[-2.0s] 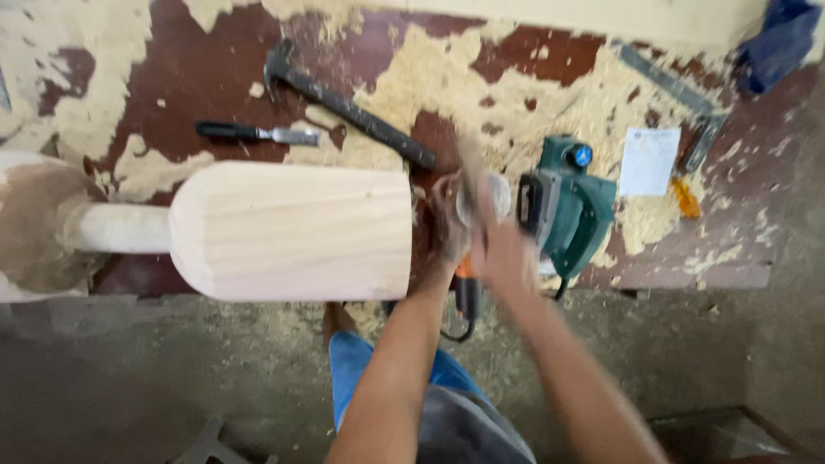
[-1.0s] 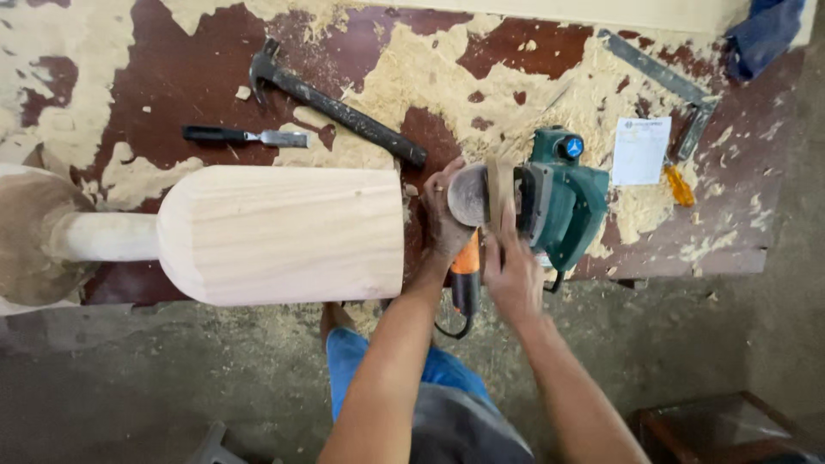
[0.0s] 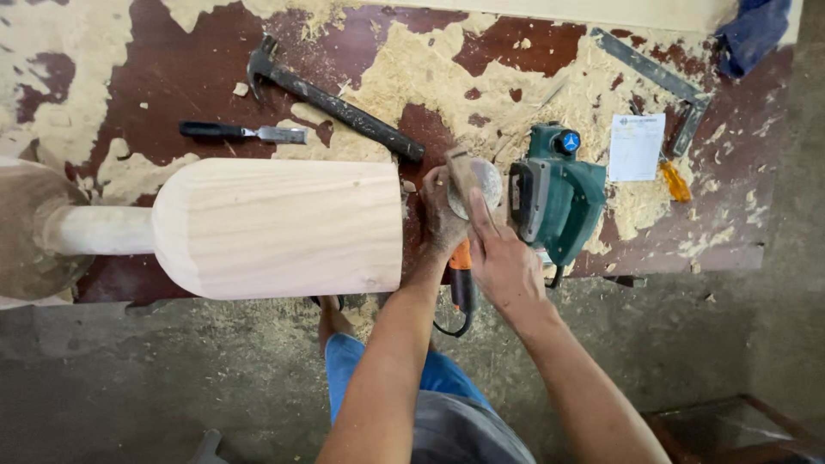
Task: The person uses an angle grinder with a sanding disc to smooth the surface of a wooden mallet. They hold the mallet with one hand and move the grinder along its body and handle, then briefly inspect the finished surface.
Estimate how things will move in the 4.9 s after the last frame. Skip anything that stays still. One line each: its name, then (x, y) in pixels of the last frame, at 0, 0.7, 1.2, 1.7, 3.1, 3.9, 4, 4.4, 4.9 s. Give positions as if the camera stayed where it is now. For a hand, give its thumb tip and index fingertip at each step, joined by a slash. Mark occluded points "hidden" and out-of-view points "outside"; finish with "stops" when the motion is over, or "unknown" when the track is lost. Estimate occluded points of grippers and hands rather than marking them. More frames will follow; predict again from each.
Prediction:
wooden-handled wire brush: (473, 200) (502, 220) (505, 219) (508, 196) (489, 235) (496, 227) (499, 201) (497, 192) (499, 149)
left hand: (476, 194)/(447, 162) (439, 180)/(444, 169) (477, 205)/(455, 164) (456, 188)/(454, 169) (481, 207)/(448, 170) (475, 201)/(454, 163) stops
right hand: (475, 224)/(486, 180) (489, 243)/(514, 203) (489, 242)/(511, 199) (494, 231)/(519, 196) (481, 254)/(510, 216) (487, 235)/(516, 195) (483, 229)/(510, 188) (487, 224)/(513, 183) (480, 203)/(508, 165)

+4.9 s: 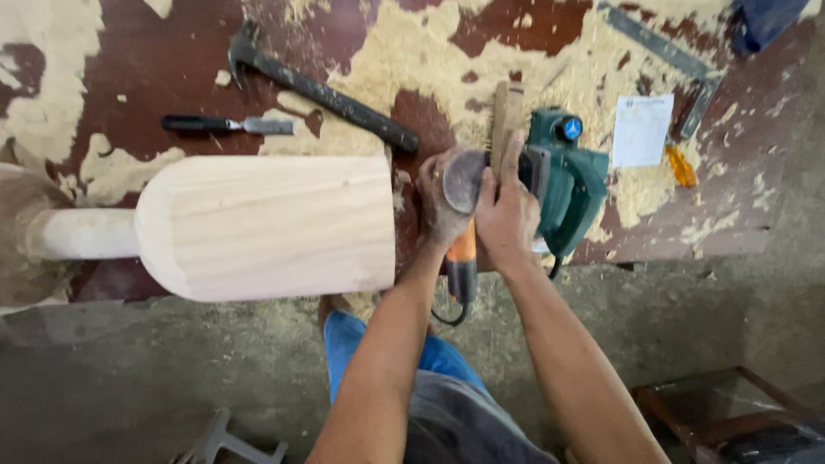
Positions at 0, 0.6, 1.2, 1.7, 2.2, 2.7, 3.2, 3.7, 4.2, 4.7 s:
orange angle grinder with sanding disc: (463, 232) (460, 237) (455, 240) (512, 286) (545, 321) (522, 319) (526, 336) (511, 359) (501, 371) (474, 378)
wooden-handled wire brush: (507, 137) (520, 174) (466, 192) stops
left hand: (480, 195)/(452, 161) (481, 202)/(441, 157) (472, 237)/(448, 210) (488, 306)/(486, 267) (521, 315)/(476, 239) (449, 290)/(442, 259) (433, 287)/(446, 267) (437, 277)/(444, 289) (438, 272)/(439, 295) (417, 290)/(424, 302)
right hand: (483, 201)/(511, 160) (506, 206)/(540, 168) (467, 249)/(483, 213) (495, 262)/(517, 230) (498, 303)/(529, 254) (496, 325)/(537, 274) (497, 346)/(545, 291) (488, 357)/(523, 307) (474, 356)/(495, 307) (452, 356)/(472, 315)

